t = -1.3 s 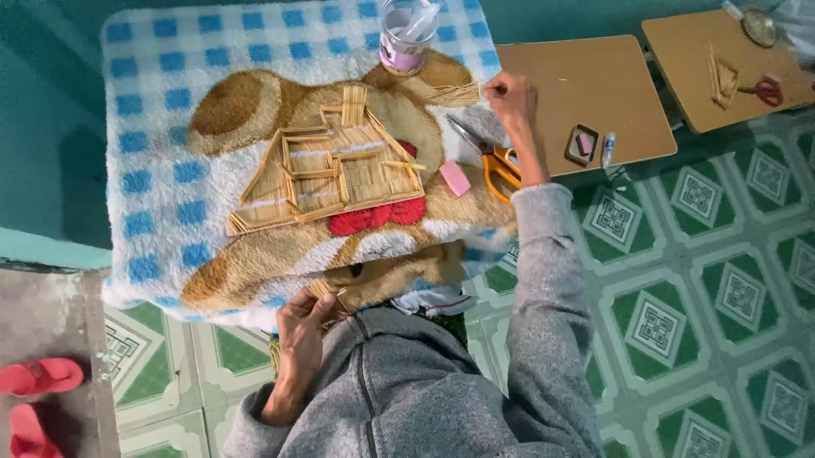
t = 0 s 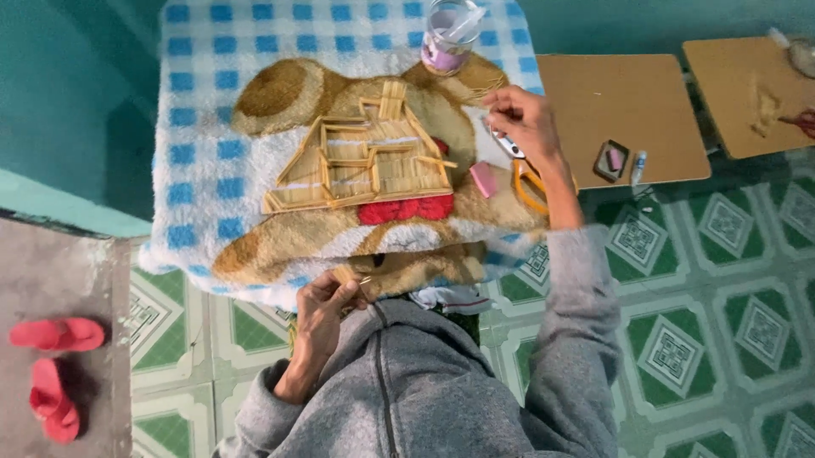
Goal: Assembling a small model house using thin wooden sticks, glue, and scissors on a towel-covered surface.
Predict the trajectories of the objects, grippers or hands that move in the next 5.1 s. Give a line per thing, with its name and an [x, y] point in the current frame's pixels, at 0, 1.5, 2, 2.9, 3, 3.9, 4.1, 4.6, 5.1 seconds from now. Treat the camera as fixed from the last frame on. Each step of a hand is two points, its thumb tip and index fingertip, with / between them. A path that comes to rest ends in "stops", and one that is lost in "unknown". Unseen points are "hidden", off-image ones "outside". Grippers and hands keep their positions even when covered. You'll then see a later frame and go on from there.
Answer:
orange-handled scissors: [520, 165] [520, 165] [520, 165] [520, 165] [520, 165] [539, 170] [503, 246] [437, 267] [431, 267]
small bundle of wooden sticks: [346, 276] [356, 286] [354, 282] [352, 279] [355, 279] [364, 277] [365, 281] [361, 282] [358, 283]
left hand: [354, 284]/[346, 297] [367, 291]/[364, 300] [369, 288]/[366, 293] [366, 283]/[361, 294] [367, 284]/[365, 290] [377, 285]/[375, 286] [370, 288]/[373, 299] [371, 288]/[365, 300] [368, 291]/[362, 303]
right hand: [488, 116]/[484, 103] [363, 285]/[371, 275] [356, 282]/[365, 272] [357, 277]/[359, 265] [359, 277]/[361, 268] [550, 199]/[560, 174] [511, 259]/[513, 231] [461, 282]/[453, 255] [453, 284]/[445, 257]

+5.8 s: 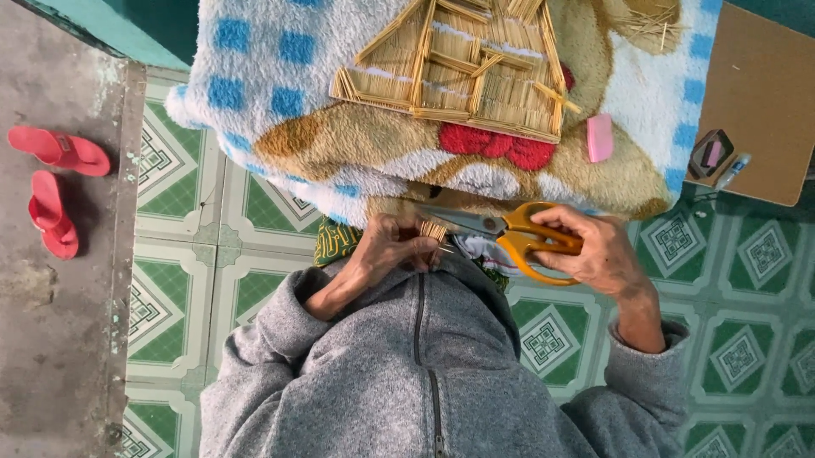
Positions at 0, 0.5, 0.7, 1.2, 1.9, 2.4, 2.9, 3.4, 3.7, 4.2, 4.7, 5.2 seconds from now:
orange-handled scissors: [507, 230] [503, 231] [504, 230] [551, 225] [646, 129] stops
pink block: [600, 137] [600, 137] [600, 137] [600, 137] [606, 132] [443, 231] [440, 223] [471, 218] [492, 215] [479, 232] [451, 219] [455, 228]
small bundle of wooden sticks: [433, 230] [433, 229] [433, 230] [429, 225] [430, 216] [431, 219] [433, 222] [434, 225] [445, 231] [441, 238] [426, 220] [423, 209]
left hand: [452, 242]/[435, 250] [445, 241]/[430, 254] [451, 242]/[430, 256] [441, 240]/[435, 243] [446, 227]/[439, 230] [457, 246]/[443, 250] [447, 241]/[441, 255] [447, 238]/[438, 250] [459, 251]/[447, 258] [451, 247]/[450, 245] stops
right hand: [531, 256]/[530, 223] [529, 257]/[529, 223] [528, 255]/[530, 224] [559, 243]/[566, 215] [604, 140]/[629, 128] [449, 231]/[436, 221] [452, 231]/[449, 219] [475, 224]/[467, 211] [504, 222]/[506, 208] [489, 249]/[480, 218] [460, 226]/[461, 210] [466, 235]/[461, 218]

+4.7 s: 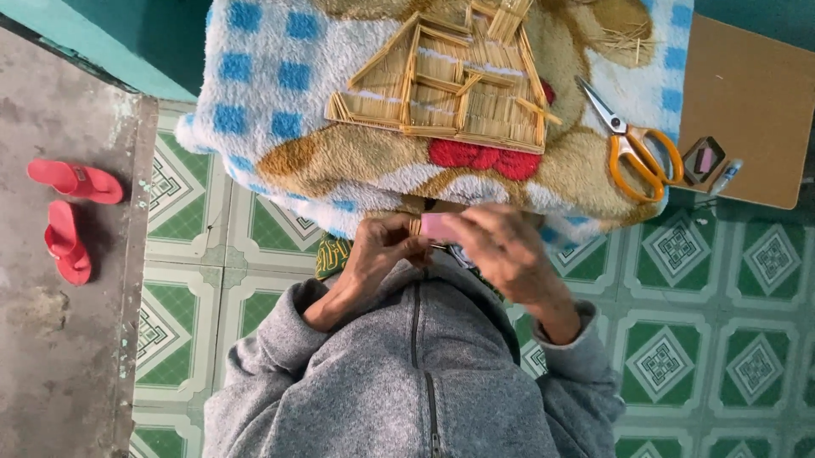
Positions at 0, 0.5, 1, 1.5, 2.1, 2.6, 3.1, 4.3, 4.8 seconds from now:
pink block: [441, 226] [440, 233] [492, 230] [501, 183] [589, 165] stops
small bundle of wooden sticks: [415, 228] [413, 218] [410, 208] [400, 198] [408, 197] [400, 198] [406, 200] [412, 215] [414, 211]
left hand: [433, 242]/[429, 247] [439, 244]/[434, 250] [421, 213]/[412, 227] [409, 204]/[410, 210] [421, 205]/[421, 207] [406, 204]/[407, 204] [418, 201]/[414, 209] [422, 222]/[418, 222] [424, 217]/[421, 220]
right hand: [450, 234]/[449, 217] [453, 240]/[446, 223] [489, 243]/[506, 216] [501, 193]/[521, 177] [584, 174]/[602, 175] [426, 244]/[427, 237] [414, 238]/[426, 237] [455, 241]/[459, 239] [433, 234]/[443, 229]

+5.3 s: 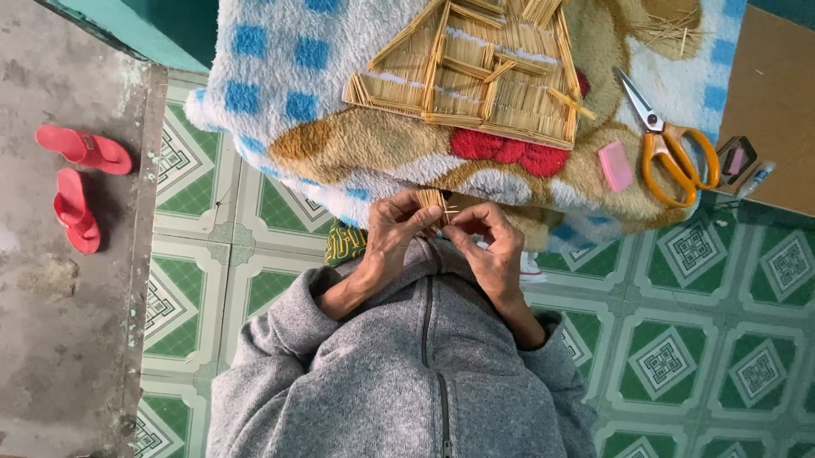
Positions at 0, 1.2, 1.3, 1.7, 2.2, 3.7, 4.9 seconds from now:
small bundle of wooden sticks: [432, 201] [418, 199] [413, 196] [400, 191] [405, 187] [435, 206] [416, 195]
left hand: [443, 207]/[438, 216] [426, 207]/[422, 210] [423, 202]/[417, 209] [404, 196]/[406, 194] [414, 190]/[415, 188] [443, 216]/[441, 214] [427, 197]/[426, 202]
right hand: [444, 225]/[456, 219] [478, 212]/[472, 209] [474, 216]/[467, 210] [452, 227]/[443, 220] [432, 227]/[437, 224] [494, 216]/[486, 203] [441, 213]/[449, 213]

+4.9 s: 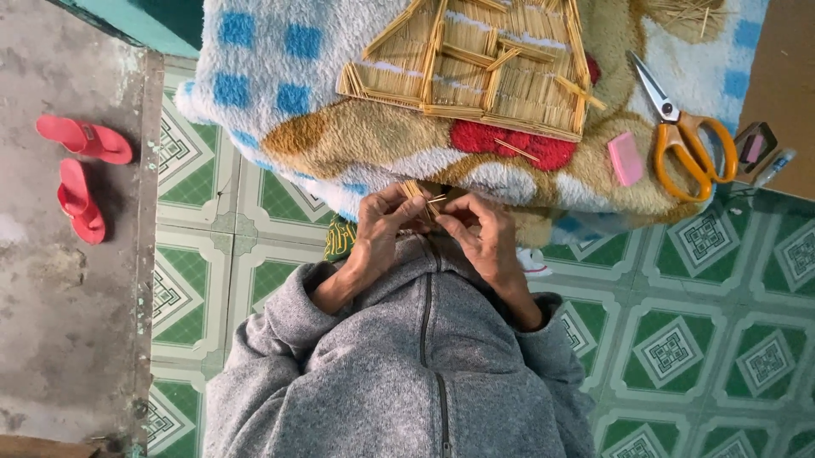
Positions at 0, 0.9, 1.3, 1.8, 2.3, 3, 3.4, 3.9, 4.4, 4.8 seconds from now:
small bundle of wooden sticks: [414, 192] [417, 195] [418, 200] [432, 215] [434, 219] [430, 213] [427, 209] [422, 204] stops
left hand: [424, 195]/[425, 200] [429, 200]/[431, 203] [429, 205]/[431, 213] [446, 228]/[442, 230] [450, 231]/[441, 236] [445, 231]/[443, 229] [436, 220]/[432, 228] [429, 213]/[433, 214] stops
right hand: [440, 211]/[449, 210] [436, 212]/[445, 206] [432, 219]/[440, 209] [442, 208]/[445, 206] [441, 215]/[446, 212] [439, 211]/[438, 206] [447, 220]/[450, 216] [522, 175]/[521, 173] [529, 155]/[531, 158] [550, 149]/[552, 151]

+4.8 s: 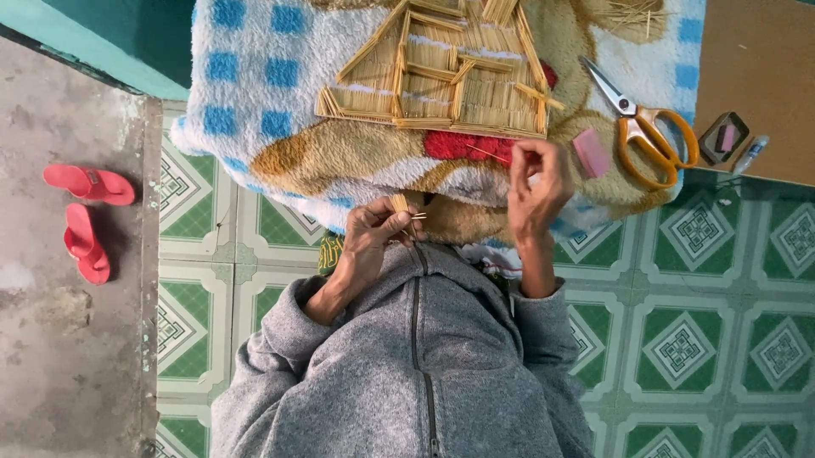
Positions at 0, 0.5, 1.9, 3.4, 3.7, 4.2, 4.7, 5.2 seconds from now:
small bundle of wooden sticks: [400, 205] [388, 200] [390, 204] [404, 210] [412, 213] [411, 214] [400, 204] [410, 219]
thin wooden stick: [489, 154] [417, 212] [414, 221] hidden hidden hidden hidden hidden
thin wooden stick: hidden [486, 153] [486, 153] [486, 153] [486, 153] [486, 153] [487, 153] [451, 229]
left hand: [408, 214]/[412, 212] [395, 207]/[402, 207] [401, 211]/[403, 214] [417, 215]/[412, 222] [424, 221]/[415, 232] [428, 223]/[418, 231] [413, 213]/[414, 220] [426, 228]/[414, 241]
right hand: [516, 149]/[519, 150] [437, 223]/[440, 219] [421, 223]/[423, 221] [407, 236]/[419, 204] [420, 212]/[426, 209] [415, 207]/[424, 208] [497, 157]/[500, 152] [473, 214]/[470, 217]

